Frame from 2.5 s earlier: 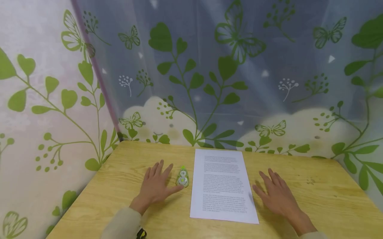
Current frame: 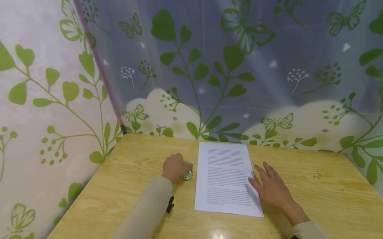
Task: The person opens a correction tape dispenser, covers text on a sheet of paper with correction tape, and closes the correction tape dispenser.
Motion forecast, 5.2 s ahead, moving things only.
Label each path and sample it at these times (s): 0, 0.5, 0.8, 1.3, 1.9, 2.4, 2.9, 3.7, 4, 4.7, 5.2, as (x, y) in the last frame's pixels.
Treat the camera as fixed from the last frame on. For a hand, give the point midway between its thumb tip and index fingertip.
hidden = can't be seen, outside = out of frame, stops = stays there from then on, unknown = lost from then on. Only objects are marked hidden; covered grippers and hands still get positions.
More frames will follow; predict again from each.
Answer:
green correction tape dispenser: (187, 173) (188, 173) (186, 170) (194, 154) (217, 155) (229, 160) (234, 163) (234, 163) (233, 164) (234, 164) (237, 163)
left hand: (187, 165) (187, 164) (185, 161) (190, 147) (209, 150) (222, 156) (225, 159) (221, 163) (221, 166) (224, 170) (221, 163)
right hand: (249, 169) (250, 168) (250, 168) (249, 166) (240, 159) (233, 153) (231, 155) (236, 156) (236, 156) (236, 156) (240, 156)

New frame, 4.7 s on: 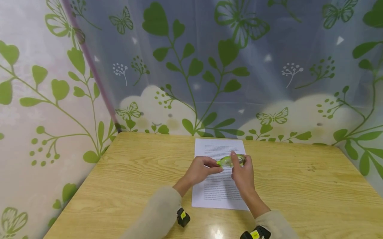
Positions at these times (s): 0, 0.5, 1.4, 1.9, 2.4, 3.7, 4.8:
green correction tape dispenser: (230, 161) (233, 159) (237, 157) (236, 158) (227, 152) (216, 156) (215, 156)
left hand: (220, 166) (217, 159) (201, 160) stops
right hand: (232, 152) (236, 152) (240, 152) (239, 151) (222, 148) (213, 151) (211, 152)

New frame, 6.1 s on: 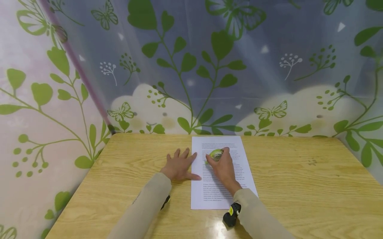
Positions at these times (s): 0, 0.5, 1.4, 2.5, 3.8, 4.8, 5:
green correction tape dispenser: (216, 155) (218, 155) (224, 155) (230, 155) (238, 156) (244, 156) (245, 155)
right hand: (212, 151) (215, 151) (220, 151) (225, 152) (233, 152) (239, 152) (240, 152)

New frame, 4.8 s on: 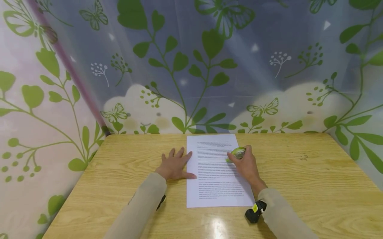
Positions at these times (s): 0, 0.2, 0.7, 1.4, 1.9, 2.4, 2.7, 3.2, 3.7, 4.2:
green correction tape dispenser: (238, 153) (239, 153) (242, 153) (245, 152) (246, 152) (251, 152) (257, 152) (222, 152) (210, 154) (210, 154)
right hand: (233, 150) (234, 150) (237, 149) (238, 150) (239, 150) (245, 147) (251, 145) (217, 148) (205, 151) (205, 151)

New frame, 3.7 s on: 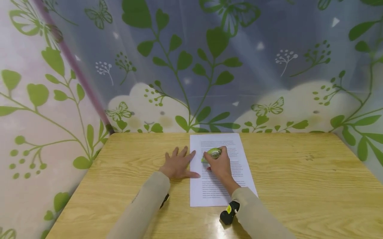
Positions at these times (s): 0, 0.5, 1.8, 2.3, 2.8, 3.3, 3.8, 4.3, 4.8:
green correction tape dispenser: (214, 153) (213, 154) (212, 153) (216, 154) (220, 154) (224, 154) (229, 155) (233, 154) (237, 154)
right hand: (209, 150) (209, 150) (208, 151) (212, 151) (215, 151) (219, 152) (223, 152) (227, 152) (231, 152)

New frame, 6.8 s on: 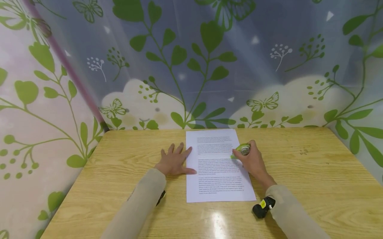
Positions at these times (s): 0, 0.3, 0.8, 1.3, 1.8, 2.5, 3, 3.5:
green correction tape dispenser: (242, 149) (245, 149) (246, 149) (254, 148) (251, 149) (210, 150) stops
right hand: (237, 147) (238, 147) (240, 148) (248, 144) (243, 145) (206, 147) (205, 149) (204, 149)

